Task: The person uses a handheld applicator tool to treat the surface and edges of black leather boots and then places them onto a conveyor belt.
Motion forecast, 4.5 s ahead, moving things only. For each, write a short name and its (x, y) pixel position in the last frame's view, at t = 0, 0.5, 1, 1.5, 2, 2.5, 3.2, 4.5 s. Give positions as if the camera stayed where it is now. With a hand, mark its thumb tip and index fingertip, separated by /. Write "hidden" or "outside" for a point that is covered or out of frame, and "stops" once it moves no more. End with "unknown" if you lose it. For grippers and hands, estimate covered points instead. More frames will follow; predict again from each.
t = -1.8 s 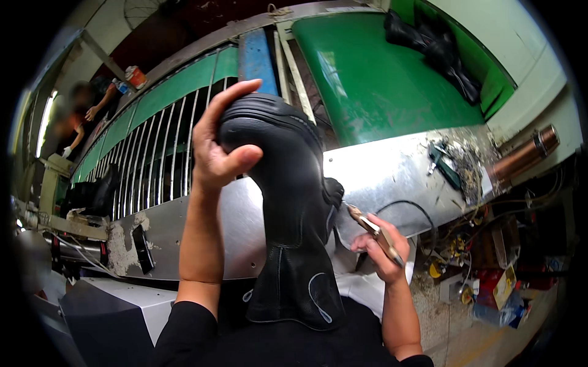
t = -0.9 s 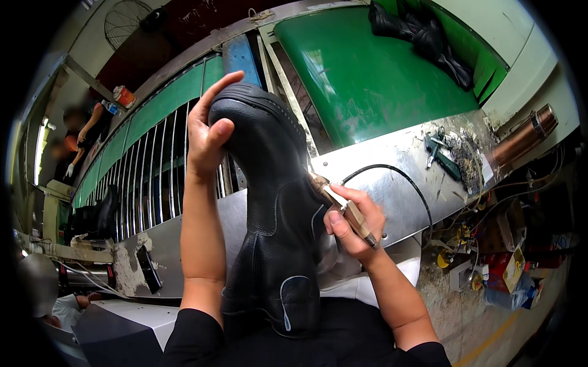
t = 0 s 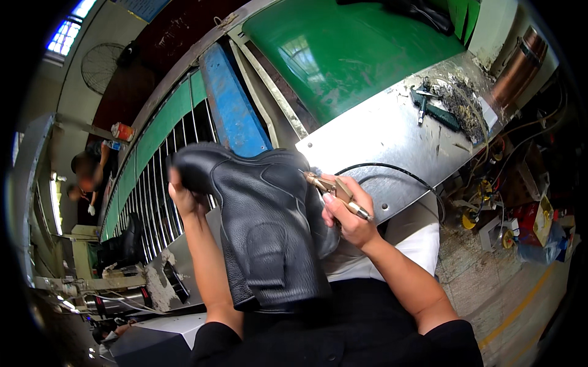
black leather boot: (262, 216) (215, 183) (237, 199) (251, 185) (261, 159) (272, 138) (282, 163) (354, 1)
metal applicator gun with hose: (336, 193) (310, 192) (321, 214) (355, 233) (423, 253) (418, 222) (419, 142) (435, 139)
left hand: (171, 169)/(186, 156) (202, 250)/(216, 244) (262, 282)/(287, 276) (288, 277)/(317, 273) (345, 231)/(386, 240) (383, 174)/(419, 186) (261, 199)/(253, 182) (361, 127)/(362, 125)
right hand: (326, 198)/(321, 182) (296, 191)/(297, 179) (308, 217)/(309, 199) (341, 240)/(336, 222) (412, 257)/(408, 239) (406, 221)/(416, 201) (409, 137)/(406, 134) (424, 139)/(429, 122)

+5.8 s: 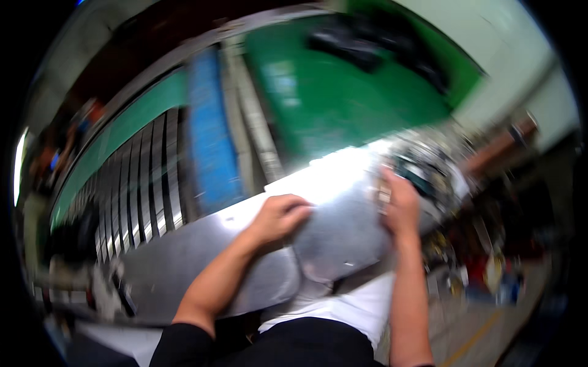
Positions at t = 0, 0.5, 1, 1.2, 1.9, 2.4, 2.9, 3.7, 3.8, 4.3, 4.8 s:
metal applicator gun with hose: (384, 193) (396, 197) (394, 196) (395, 198) (394, 198) (392, 197) (392, 198) hidden hidden hidden (392, 198)
left hand: (306, 213)/(306, 210) (321, 214)/(323, 209) stops
right hand: (383, 191)/(384, 174) (395, 189)/(396, 170) stops

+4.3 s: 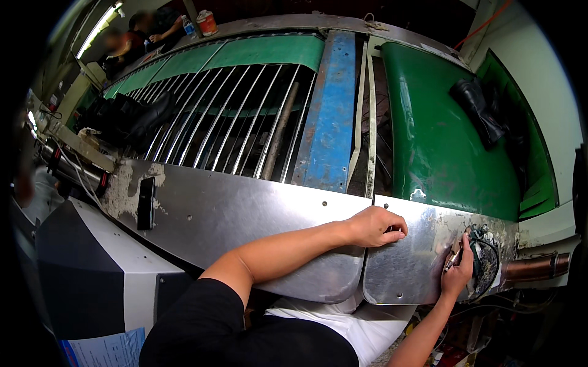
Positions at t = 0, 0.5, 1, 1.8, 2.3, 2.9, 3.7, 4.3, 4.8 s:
left hand: (401, 238)/(403, 233) (401, 238)/(403, 234) (401, 238)/(403, 234) (416, 255)/(426, 255) outside (333, 349)/(341, 324) outside/(331, 352) outside/(390, 325) (350, 362)/(378, 303)

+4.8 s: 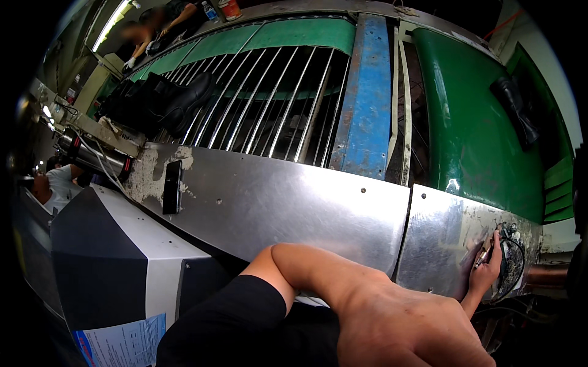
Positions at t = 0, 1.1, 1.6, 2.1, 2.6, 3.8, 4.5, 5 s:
left hand: (411, 363)/(447, 300) (313, 345)/outside outside outside outside (469, 356)/(481, 349) outside unknown

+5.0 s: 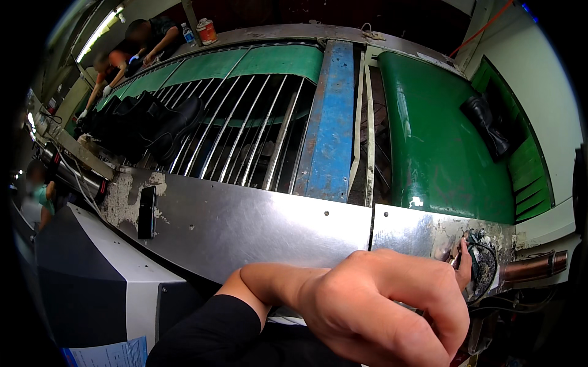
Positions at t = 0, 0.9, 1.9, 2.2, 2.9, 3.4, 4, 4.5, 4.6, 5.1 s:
left hand: outside outside outside outside outside outside outside outside outside/(425, 364) (325, 353)/(323, 355)

